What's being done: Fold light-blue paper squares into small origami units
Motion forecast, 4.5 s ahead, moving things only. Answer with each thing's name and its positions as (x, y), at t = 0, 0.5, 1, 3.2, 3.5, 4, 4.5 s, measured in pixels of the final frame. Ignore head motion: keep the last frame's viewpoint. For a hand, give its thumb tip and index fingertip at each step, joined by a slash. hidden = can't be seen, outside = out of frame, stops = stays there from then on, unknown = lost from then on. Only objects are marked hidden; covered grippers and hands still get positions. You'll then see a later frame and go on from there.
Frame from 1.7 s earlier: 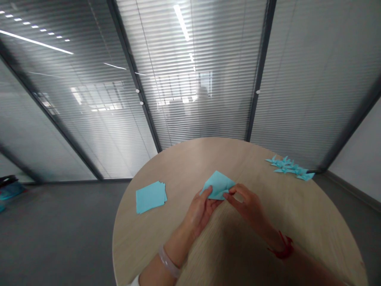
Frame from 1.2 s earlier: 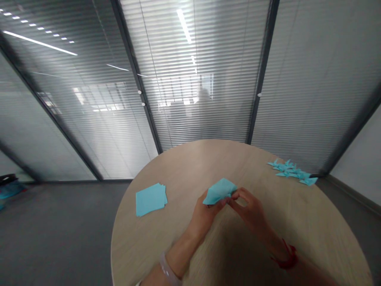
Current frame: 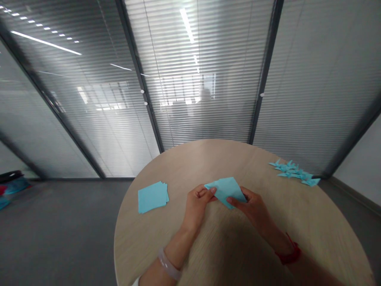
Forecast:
right hand: (228, 198)/(229, 195) (225, 203)/(227, 204) (224, 205)/(227, 208) (223, 206)/(223, 209) (222, 208)/(226, 212) (224, 203)/(226, 211) (225, 199)/(228, 210)

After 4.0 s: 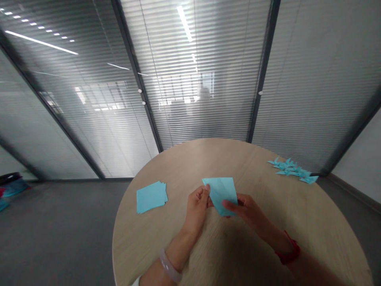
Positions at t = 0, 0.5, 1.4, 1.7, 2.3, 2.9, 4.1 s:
light-blue paper being folded: (223, 194) (222, 196) (225, 199) (225, 199) (225, 199) (227, 201) (226, 198)
left hand: (212, 185)/(214, 199) (213, 186)/(212, 198) (215, 187)/(214, 200) (215, 188)/(213, 201) (216, 188)/(214, 201) (219, 193)/(218, 204) (217, 189)/(216, 199)

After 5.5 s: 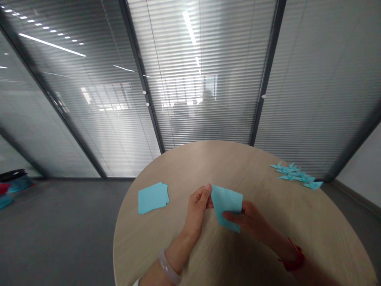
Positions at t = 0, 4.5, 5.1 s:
light-blue paper being folded: (227, 206) (233, 196) (233, 193)
left hand: (213, 187)/(214, 200) (226, 197)/(224, 210) (225, 196)/(223, 209)
right hand: (224, 214)/(227, 217) (227, 203)/(230, 212) (233, 194)/(239, 205)

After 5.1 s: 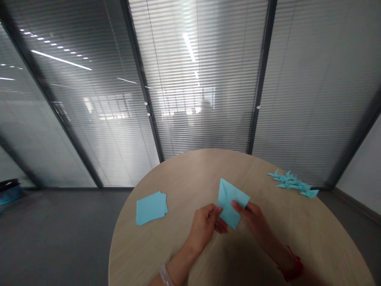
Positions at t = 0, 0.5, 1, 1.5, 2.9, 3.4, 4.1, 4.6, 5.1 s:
light-blue paper being folded: (232, 202) (225, 213) (223, 214) (220, 216) (220, 217) (221, 220) (222, 222) (222, 223) (222, 226)
left hand: (223, 205)/(223, 219) (222, 204)/(222, 218) (218, 201)/(225, 212) (216, 200)/(221, 214) (222, 203)/(220, 211) (225, 207)/(219, 215) (224, 207)/(218, 216) (223, 209)/(219, 219) (225, 211)/(220, 223)
right hand: (232, 203)/(239, 214) (228, 208)/(230, 215) (232, 206)/(227, 198) (231, 212)/(222, 207) (224, 211)/(223, 223) (222, 215)/(220, 223) (222, 217)/(223, 228) (221, 221)/(224, 230) (219, 225)/(226, 244)

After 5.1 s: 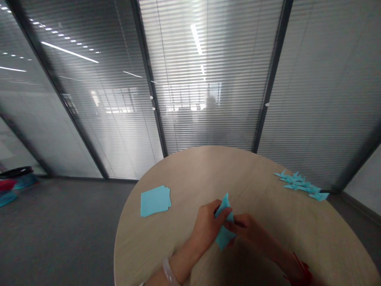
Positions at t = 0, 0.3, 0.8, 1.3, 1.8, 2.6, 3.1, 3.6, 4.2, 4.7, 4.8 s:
left hand: (229, 209)/(224, 220) (230, 210)/(224, 221) (228, 207)/(224, 218) (229, 208)/(223, 219) (230, 208)/(223, 219) (233, 212)/(227, 222) (232, 213)/(228, 222) (233, 216)/(231, 222) (232, 212)/(229, 222) (230, 206)/(230, 212) (230, 205)/(231, 212)
right hand: (223, 221)/(229, 241) (222, 224)/(227, 247) (222, 219)/(227, 244) (222, 220)/(225, 242) (222, 222)/(226, 244) (224, 227)/(226, 245) (225, 228)/(227, 246) (228, 231)/(225, 245) (226, 226)/(226, 241) (224, 224)/(230, 238) (224, 223)/(231, 238)

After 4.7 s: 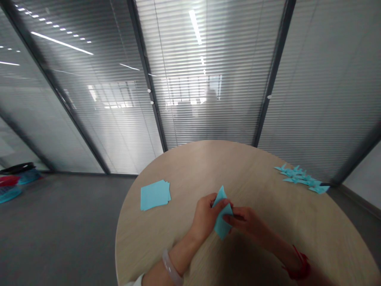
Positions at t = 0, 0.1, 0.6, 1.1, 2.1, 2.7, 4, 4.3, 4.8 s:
left hand: (229, 199)/(230, 206) (229, 199)/(230, 206) (228, 197)/(226, 205) (224, 193)/(226, 203) (221, 192)/(227, 204) (228, 199)/(232, 210) (225, 195)/(230, 205) (226, 196)/(231, 204) (229, 198)/(234, 207)

